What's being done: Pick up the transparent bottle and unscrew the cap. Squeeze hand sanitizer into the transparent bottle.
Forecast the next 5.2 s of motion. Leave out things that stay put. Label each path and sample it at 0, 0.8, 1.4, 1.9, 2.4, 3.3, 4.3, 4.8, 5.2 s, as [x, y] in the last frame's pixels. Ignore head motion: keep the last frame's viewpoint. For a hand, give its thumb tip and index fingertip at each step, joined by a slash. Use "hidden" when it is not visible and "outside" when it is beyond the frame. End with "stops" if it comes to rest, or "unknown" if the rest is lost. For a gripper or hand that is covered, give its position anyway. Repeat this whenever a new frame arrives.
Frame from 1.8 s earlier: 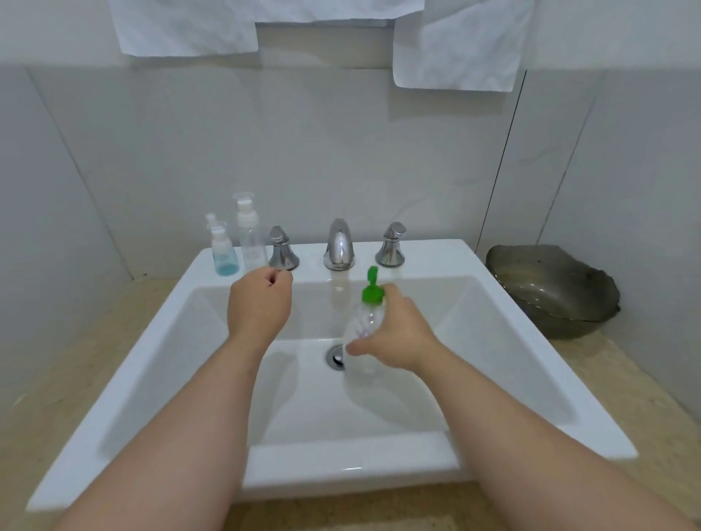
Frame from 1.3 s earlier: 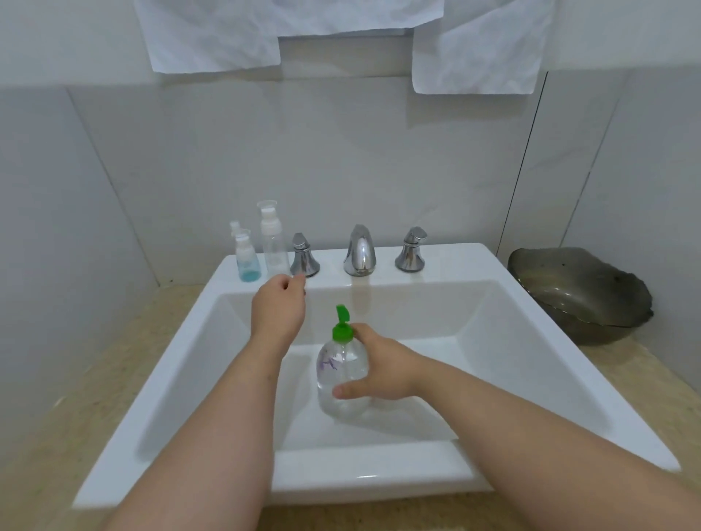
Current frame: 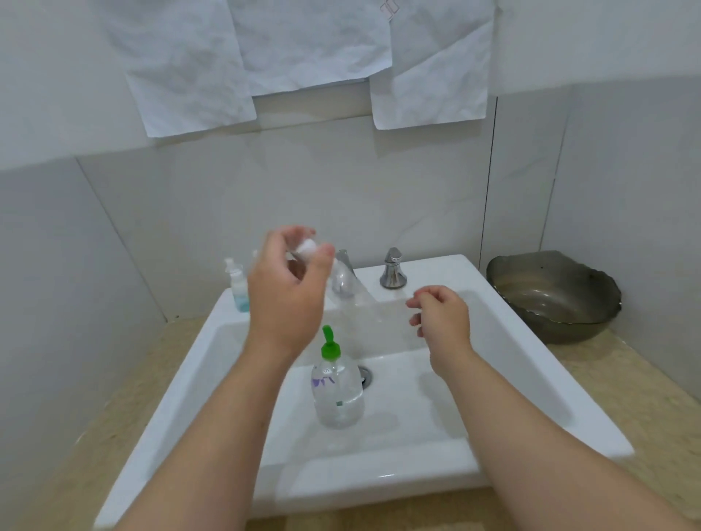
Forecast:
small transparent bottle: [343, 281] [404, 331] [396, 336] [388, 344] [392, 343] [396, 346] [397, 336] [396, 331] [402, 338]
white pump cap: [306, 250] [374, 329] [362, 300] [414, 319] [421, 321] [422, 328] [441, 275] [423, 266] [424, 268]
left hand: [324, 243]/[313, 235] [383, 309]/[379, 325] [390, 309]/[385, 310] [411, 364]/[387, 330] [404, 357]/[387, 336] [408, 360]/[391, 338] [404, 335]/[394, 322] [401, 331]/[390, 316] [413, 338]/[393, 319]
right hand: [420, 300]/[414, 297] [421, 315]/[425, 327] [411, 314]/[409, 339] [403, 303]/[410, 310] [426, 312]/[434, 287] [414, 310]/[421, 309] [434, 268]/[444, 253] [417, 263]/[438, 241] [436, 277]/[441, 289]

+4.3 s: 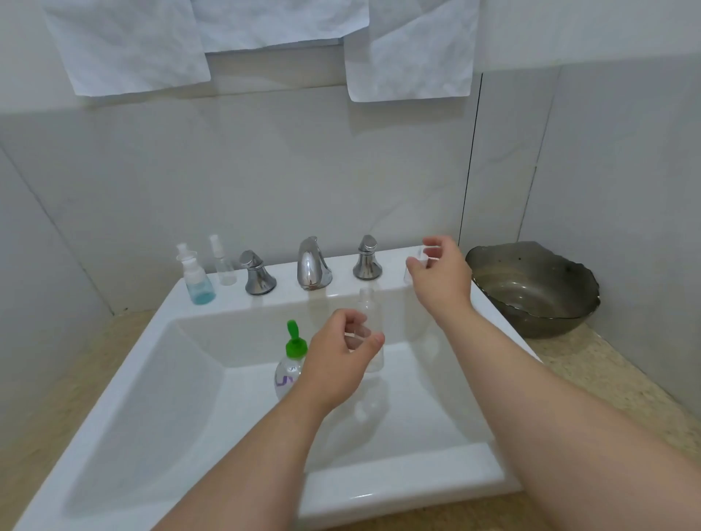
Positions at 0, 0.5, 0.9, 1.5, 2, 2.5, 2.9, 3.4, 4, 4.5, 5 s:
sanitizer bottle with green pump: [289, 377] [289, 377] [289, 377] [289, 377] [289, 377] [288, 373] [293, 378] [285, 381] [257, 388] [261, 383] [262, 385]
small transparent bottle: [370, 332] [369, 326] [375, 335] [408, 333] [362, 351] [353, 366] [358, 361] [376, 354] [372, 330] [351, 352] [346, 354]
white pump cap: [418, 266] [400, 255] stops
left hand: [378, 331]/[367, 317] [375, 327]/[363, 310] [387, 335]/[366, 314] [334, 312]/[326, 331] [304, 325]/[309, 329] [314, 317]/[288, 328] [309, 307]/[316, 341] [317, 314]/[321, 364] [301, 310]/[298, 373] [306, 307]/[302, 375] [313, 310]/[305, 375]
right hand: [412, 257]/[422, 242] [394, 252]/[416, 229] [414, 268]/[418, 281] [398, 295]/[408, 303] [335, 347]/[340, 338] [334, 367]/[335, 356] [330, 364]/[342, 359] [365, 382]/[368, 367] [369, 353]/[366, 333] [342, 379]/[341, 360] [335, 376]/[336, 357]

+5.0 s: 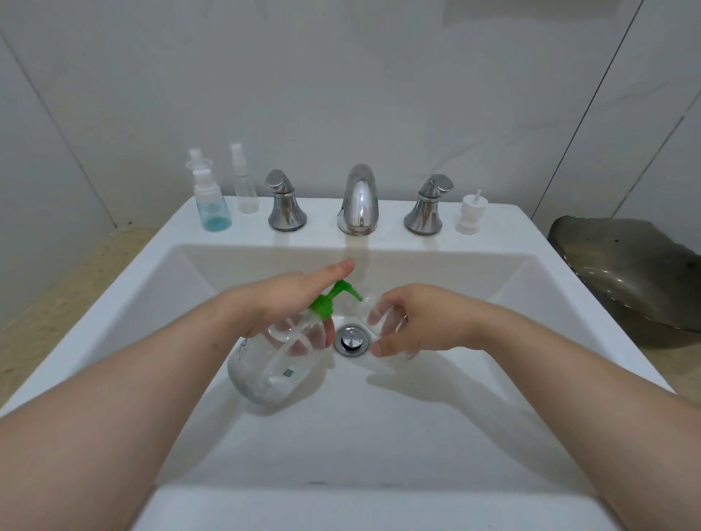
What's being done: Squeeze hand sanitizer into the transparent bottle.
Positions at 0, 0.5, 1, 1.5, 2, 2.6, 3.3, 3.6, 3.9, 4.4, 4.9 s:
sanitizer bottle with green pump: [280, 354] [290, 341] [281, 337] stops
small transparent bottle: [386, 323] [379, 300] [376, 289] [381, 296] [378, 295] stops
left hand: [352, 262]/[330, 339] [337, 243]/[333, 319] [333, 251]/[328, 307] [334, 237]/[332, 312] [333, 254]/[323, 317] [328, 259]/[324, 313] [335, 237]/[331, 306] [335, 252]/[329, 295] [330, 254]/[327, 294] [327, 261]/[325, 300] [331, 252]/[327, 296]
right hand: [369, 349]/[370, 325] [391, 338]/[382, 305] [405, 288]/[393, 288] [412, 300]/[399, 297] [409, 302]/[396, 301] [402, 306]/[392, 305] stops

